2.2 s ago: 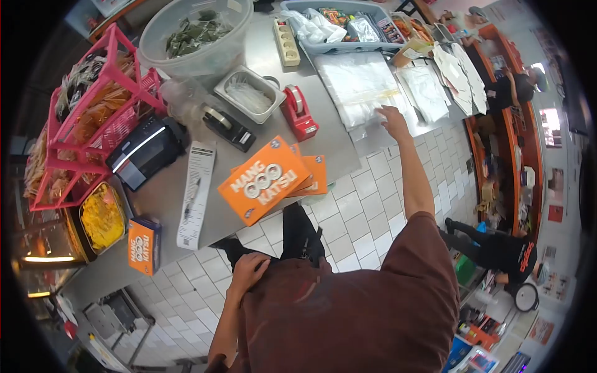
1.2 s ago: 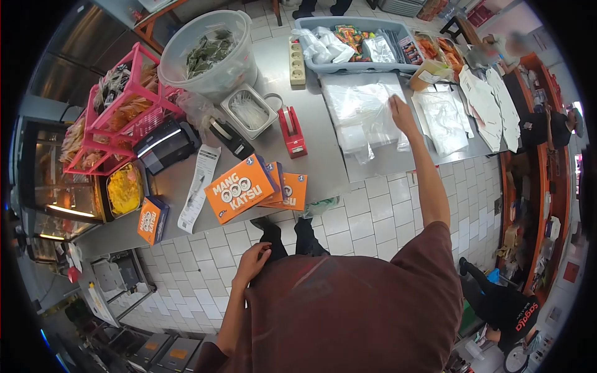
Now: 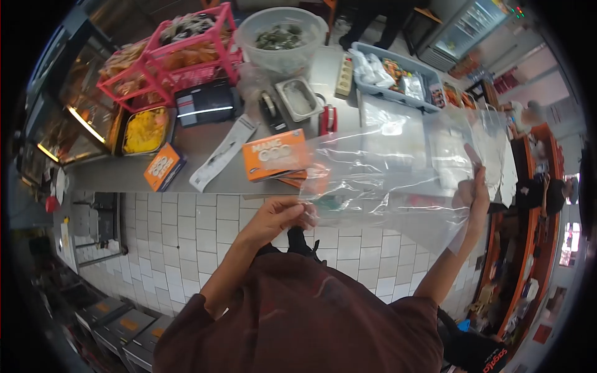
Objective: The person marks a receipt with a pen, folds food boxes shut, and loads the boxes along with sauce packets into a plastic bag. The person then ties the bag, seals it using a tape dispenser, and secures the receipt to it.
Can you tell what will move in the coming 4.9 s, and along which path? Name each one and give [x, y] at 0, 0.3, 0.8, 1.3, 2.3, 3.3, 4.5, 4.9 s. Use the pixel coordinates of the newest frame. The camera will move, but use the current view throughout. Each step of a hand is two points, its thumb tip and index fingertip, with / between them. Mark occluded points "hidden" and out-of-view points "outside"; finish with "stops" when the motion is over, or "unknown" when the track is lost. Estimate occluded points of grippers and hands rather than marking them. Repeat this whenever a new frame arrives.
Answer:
large clear plastic bag: [392, 182] [314, 232] [226, 282] [210, 282] [198, 277] [195, 266] [185, 268] [194, 270]
left hand: [298, 208]/[313, 206] [247, 240]/[255, 246] [178, 273]/[182, 279] [168, 278]/[173, 284] [180, 268]/[183, 273] [187, 262]/[182, 260] [156, 261]/[156, 268] [182, 268]/[174, 262]
right hand: [484, 166]/[467, 153] [430, 209]/[412, 187] [301, 257]/[299, 245] [273, 262]/[272, 258] [247, 259]/[253, 250] [210, 260]/[208, 254] [219, 250]/[228, 261] [209, 261]/[209, 257]

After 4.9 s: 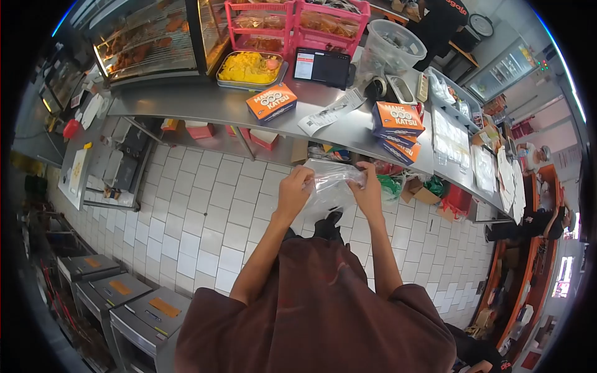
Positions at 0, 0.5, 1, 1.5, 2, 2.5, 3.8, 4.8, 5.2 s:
large clear plastic bag: [329, 186] [319, 203] [305, 209] [308, 178] [305, 202] [301, 234] [318, 118] [328, 118] [329, 116]
left hand: [315, 183]/[311, 172] [319, 193]/[323, 176] [287, 196]/[300, 169] [295, 184]/[291, 167] [262, 218]/[267, 207] [222, 247]/[230, 241] [309, 116]/[313, 109] [314, 127]/[324, 106] [314, 130]/[324, 105]
right hand: [353, 178]/[360, 170] [335, 195]/[339, 193] [329, 199]/[328, 192] [330, 183]/[335, 171] [357, 222]/[354, 215] [367, 246]/[358, 244] [332, 153]/[325, 122] [337, 130]/[346, 108] [344, 129]/[344, 114]

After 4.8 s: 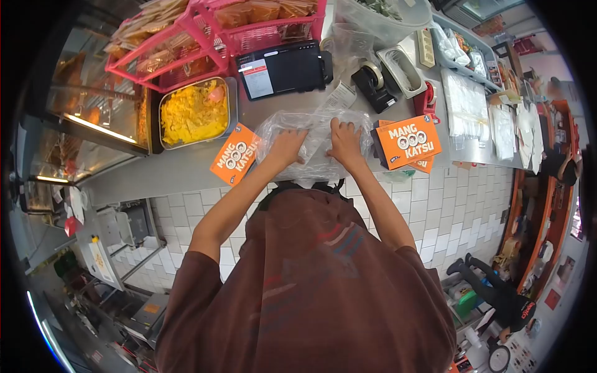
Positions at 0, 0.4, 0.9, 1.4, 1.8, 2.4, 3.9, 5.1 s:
large clear plastic bag: [314, 145] [320, 142] [322, 141] [318, 142] [306, 141] [311, 139] [317, 135] [311, 132]
orange Mang Katsu box: [409, 142] [409, 142] [406, 139] [417, 140] [324, 153] [322, 132] stops
orange Mang Katsu box: [409, 143] [409, 143] [409, 143] [409, 143] [409, 143] [409, 143] [291, 133] [280, 130]
orange Mang Katsu box: [236, 156] [236, 156] [236, 156] [236, 156] [236, 156] [236, 156] [236, 156] [308, 154]
left hand: [301, 164]/[304, 130] [302, 164]/[304, 126] [307, 159]/[306, 130] [303, 177]/[308, 161] [296, 182]/[302, 178] [291, 156]/[289, 139] [265, 141]/[262, 123] [264, 147]/[248, 129]
right hand: [329, 155]/[333, 122] [337, 157]/[333, 135] [368, 126]/[412, 125] [387, 142]/[425, 140] [317, 169]/[328, 139] [301, 149]/[325, 125] [270, 135]/[298, 115] [321, 142]/[329, 129]

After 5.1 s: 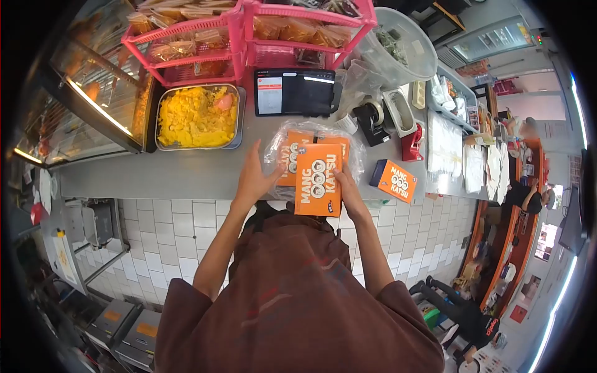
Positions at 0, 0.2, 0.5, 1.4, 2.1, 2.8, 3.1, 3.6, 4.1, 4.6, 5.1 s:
large clear plastic bag: [312, 157] [313, 156] [308, 158] [311, 157] [314, 155] [327, 167] stops
orange Mang Katsu box: [395, 181] [395, 181] [395, 181] [354, 169] [341, 161] stops
orange Mang Katsu box: [318, 179] [301, 159] [298, 163] [304, 162] [299, 158] stops
clear plastic glove: hidden hidden hidden hidden hidden hidden hidden [445, 90] [450, 97] [458, 93] [468, 100]
left hand: [276, 166]/[262, 146] [277, 164]/[270, 163] [282, 180]/[274, 179] [308, 156]/[296, 124] [299, 126]/[291, 109] [267, 173]/[266, 162] [282, 166]/[273, 158] [281, 194]/[277, 195] [317, 169]/[314, 172] [322, 171]/[319, 173] [458, 122]/[453, 96]
right hand: [335, 170]/[337, 158] [316, 152]/[321, 142] [321, 171]/[322, 162] [370, 162]/[356, 154] [354, 145]/[356, 148] [407, 175]/[409, 179] [440, 108]/[439, 109] [447, 100]/[452, 96] [456, 95]/[455, 96] [463, 99]/[465, 98] [463, 111]/[465, 105]

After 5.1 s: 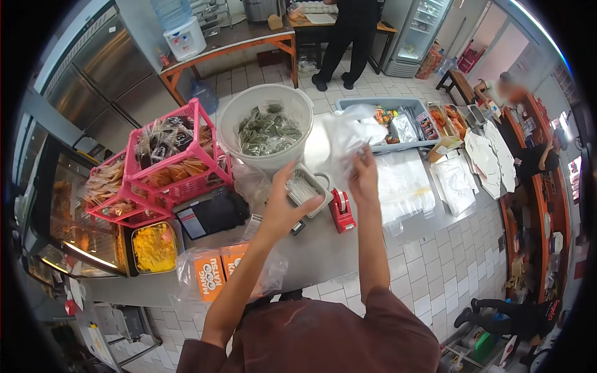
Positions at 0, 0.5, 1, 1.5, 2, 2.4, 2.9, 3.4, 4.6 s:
clear plastic glove: [354, 135] [323, 174] [295, 179] [279, 190] [257, 216] [260, 214] [259, 218] [277, 214] [248, 273]
clear plastic glove: hidden hidden hidden [369, 122] [374, 125] [377, 123] [398, 122] [368, 147] [272, 253]
left hand: [312, 191]/[294, 164] [315, 173]/[312, 168] [292, 166]/[289, 163] [275, 186]/[276, 189] [259, 218]/[260, 218] [262, 216]/[263, 216] [260, 223]/[260, 222] [276, 216]/[270, 219] [252, 258]/[247, 252]
right hand: [352, 156]/[355, 144] [364, 167]/[350, 159] [298, 177]/[301, 166] [372, 121]/[375, 119] [381, 122]/[384, 121] [390, 117]/[392, 118] [413, 125]/[409, 123] [383, 141]/[375, 137] [266, 266]/[267, 249]

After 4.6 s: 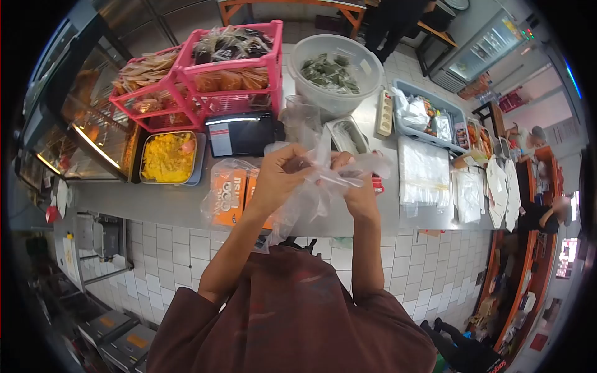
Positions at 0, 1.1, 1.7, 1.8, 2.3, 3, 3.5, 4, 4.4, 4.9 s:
large clear plastic bag: [243, 198] [243, 196] [234, 197] [238, 199] [237, 200] [225, 198] [238, 194] [246, 196] [248, 191] [154, 141]
orange Mang Katsu box: [256, 196] [256, 196] [256, 196] [256, 196] [256, 196] [256, 196] [256, 196] [256, 196] [256, 196] [167, 147]
orange Mang Katsu box: [229, 196] [229, 196] [229, 196] [229, 196] [229, 196] [229, 196] [229, 196] [229, 196] [218, 191] [132, 132]
clear plastic glove: [303, 186] [219, 198] [207, 200] hidden hidden hidden hidden hidden hidden hidden
clear plastic glove: [336, 173] [220, 198] [208, 200] hidden hidden hidden hidden hidden hidden hidden
long white paper receipt: hidden hidden hidden hidden [290, 163] [290, 163] [290, 163] [290, 163] [281, 173] [269, 184]
left hand: [319, 169]/[314, 162] [193, 229]/[196, 234] [179, 222]/[183, 229] [177, 219]/[182, 227] [172, 216]/[182, 206] [213, 226]/[209, 196] [241, 193]/[245, 174] [240, 195]/[246, 187] [232, 155]/[237, 161] [105, 123]/[102, 106]
right hand: [324, 185]/[329, 169] [208, 202]/[205, 191] [205, 211]/[197, 200] [213, 207]/[206, 199] [257, 203]/[247, 189] [208, 207]/[216, 196] [199, 215]/[217, 206] [170, 208]/[190, 198] [251, 139]/[258, 139] [235, 201]/[235, 202]

